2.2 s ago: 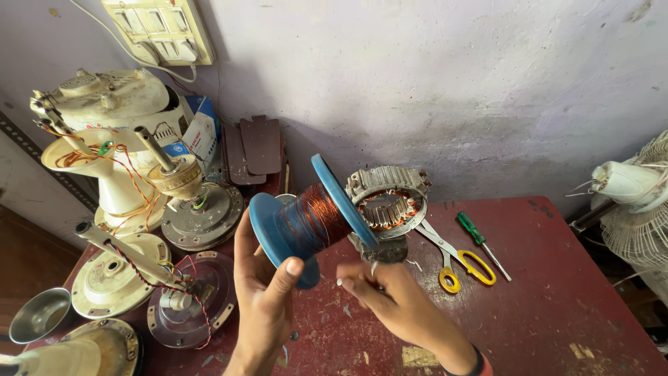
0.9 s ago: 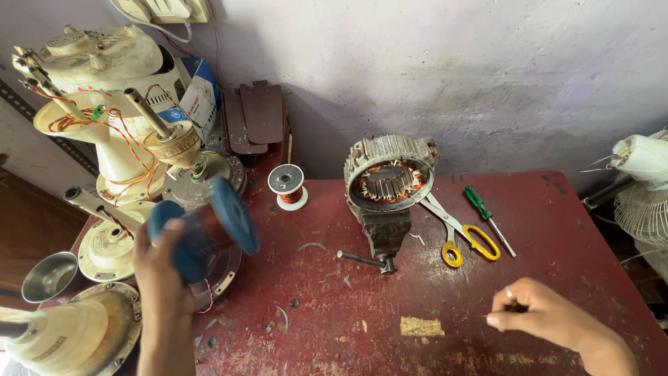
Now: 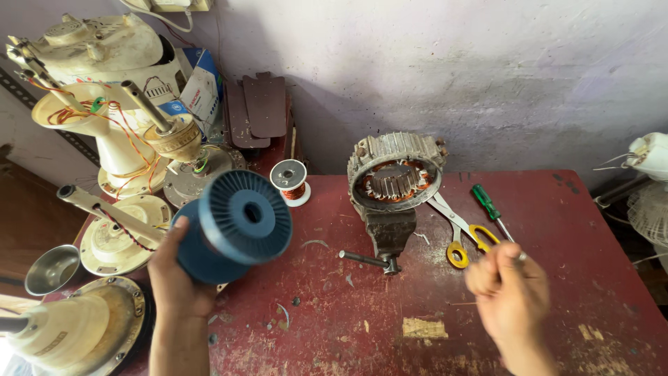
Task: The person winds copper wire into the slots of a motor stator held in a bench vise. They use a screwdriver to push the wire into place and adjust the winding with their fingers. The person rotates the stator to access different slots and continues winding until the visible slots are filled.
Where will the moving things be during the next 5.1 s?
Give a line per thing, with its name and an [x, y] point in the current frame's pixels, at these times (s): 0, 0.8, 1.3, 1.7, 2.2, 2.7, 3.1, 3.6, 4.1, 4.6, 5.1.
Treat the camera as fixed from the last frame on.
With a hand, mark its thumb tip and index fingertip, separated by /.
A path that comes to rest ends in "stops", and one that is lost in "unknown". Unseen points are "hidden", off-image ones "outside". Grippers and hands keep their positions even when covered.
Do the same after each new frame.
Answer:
blue spool of copper wire: [230, 228] [262, 298] stops
thin copper wire strand: [459, 303] [428, 245] [410, 212] [406, 207] [408, 252] [407, 259] [398, 211] [405, 271] [391, 228] [404, 230] [391, 229]
left hand: [187, 223]/[202, 210] [292, 286]/[263, 229] [385, 207]/[363, 149] [391, 205]/[382, 169] [389, 203]/[381, 173] stops
right hand: [519, 256]/[495, 278] [448, 320]/[465, 307] [406, 217]/[417, 203] [406, 209]/[410, 201] [418, 300]/[413, 297] [452, 290]/[461, 274] [398, 210]/[404, 206] [411, 352]/[404, 354] [412, 224]/[418, 216] [405, 261]/[403, 263] [469, 221]/[479, 188]

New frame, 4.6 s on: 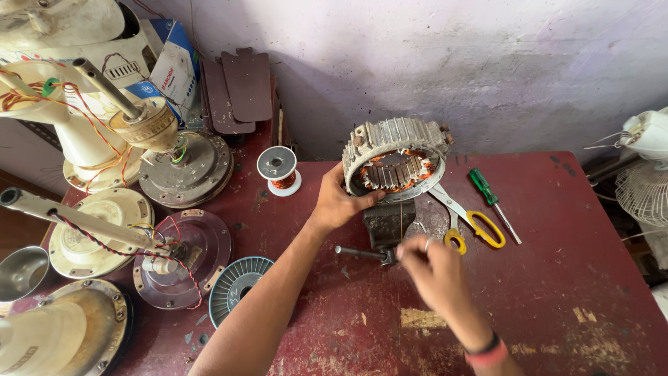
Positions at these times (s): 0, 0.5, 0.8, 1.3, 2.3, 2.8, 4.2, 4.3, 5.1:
green-handled screwdriver: [493, 203] [493, 203] [493, 203] [493, 203] [496, 203] [553, 233] [402, 246] [402, 246] [438, 242]
thin copper wire strand: [401, 221] [387, 223] stops
right hand: [402, 254]/[400, 256] [471, 212]/[482, 175] [407, 189]/[409, 147] [394, 192]/[396, 161] [498, 217]/[506, 205] [506, 205]/[516, 202] [386, 221]/[385, 215] [387, 219]/[387, 213] [411, 219]/[416, 214]

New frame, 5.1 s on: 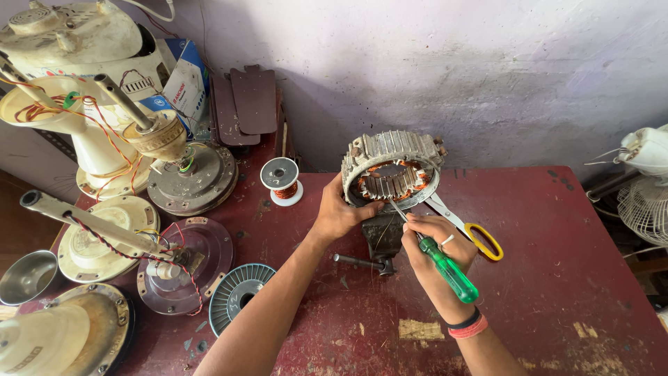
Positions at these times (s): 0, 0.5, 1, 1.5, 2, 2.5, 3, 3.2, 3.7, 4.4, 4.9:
green-handled screwdriver: [431, 249] [435, 249] [435, 252] [426, 253] [425, 255] [411, 247] [408, 243] [409, 242] [409, 242] [406, 240] [414, 255]
right hand: [407, 228]/[412, 223] [410, 228]/[415, 225] [412, 227]/[419, 225] [408, 227]/[414, 231] [406, 230]/[412, 228] [397, 218]/[402, 219] [395, 214]/[400, 215] [397, 215]/[400, 213] [398, 223]/[401, 215] [400, 216]/[401, 213] [405, 236]/[407, 233]

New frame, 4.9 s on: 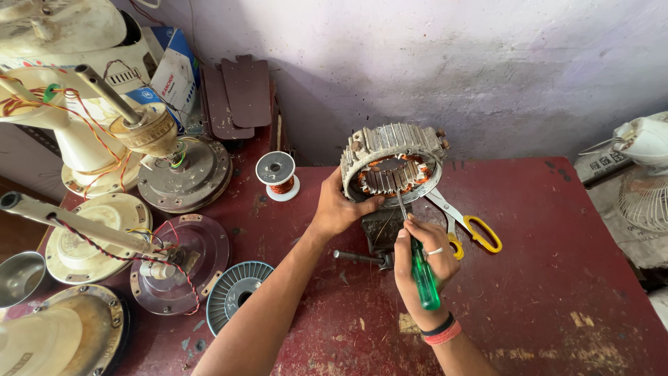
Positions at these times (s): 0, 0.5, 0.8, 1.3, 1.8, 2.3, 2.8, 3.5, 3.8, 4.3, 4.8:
green-handled screwdriver: [416, 249] [430, 255] [432, 247] [436, 244] [440, 252] [509, 231] [442, 175] [442, 181] [435, 192] [492, 241] [424, 251]
left hand: [382, 201]/[371, 167] [382, 200]/[372, 166] [383, 200]/[371, 163] [382, 199]/[372, 164] [382, 200]/[371, 164] [384, 200]/[358, 148] [382, 199]/[368, 153] [384, 199]/[374, 161] [385, 200]/[376, 163] [385, 202]/[370, 159] [383, 200]/[373, 166]
right hand: [406, 230]/[408, 226] [416, 237]/[418, 232] [419, 229]/[419, 224] [424, 227]/[420, 222] [429, 236]/[424, 229] [499, 199]/[514, 193] [400, 194]/[401, 160] [398, 196]/[396, 168] [408, 198]/[417, 165] [514, 215]/[478, 228] [402, 238]/[414, 231]

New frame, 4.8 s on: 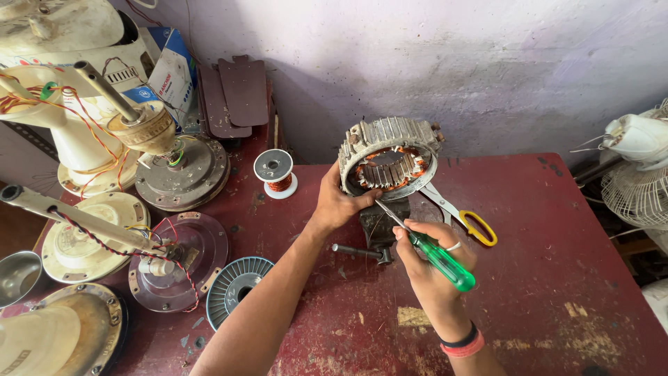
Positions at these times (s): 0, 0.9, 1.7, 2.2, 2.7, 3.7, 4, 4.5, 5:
green-handled screwdriver: [421, 242] [390, 234] [384, 233] [389, 225] [391, 237] [395, 246] [421, 254] [412, 244] [415, 244]
right hand: [400, 230]/[411, 222] [376, 216]/[388, 214] [372, 215]/[376, 209] [377, 206]/[380, 206] [380, 220]/[383, 218] [384, 231]/[386, 230] [406, 238]/[408, 233] [399, 232]/[401, 226] [402, 233]/[403, 230]

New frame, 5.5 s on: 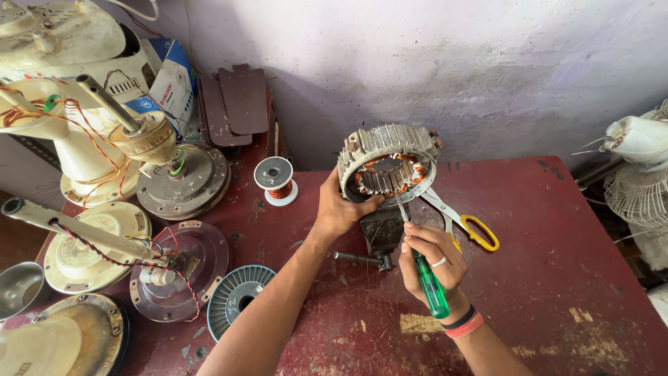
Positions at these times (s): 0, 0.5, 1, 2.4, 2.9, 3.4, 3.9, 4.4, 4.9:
green-handled screwdriver: [419, 255] [413, 250] [406, 247] [406, 236] [408, 246] [406, 237] [407, 232] [408, 249] [421, 267]
right hand: [406, 241]/[408, 238] [402, 237]/[402, 233] [396, 236]/[398, 232] [393, 219]/[396, 217] [397, 232]/[399, 230] [393, 221]/[397, 216] [396, 215]/[398, 211] [398, 235]/[401, 233] [406, 254]/[410, 248]

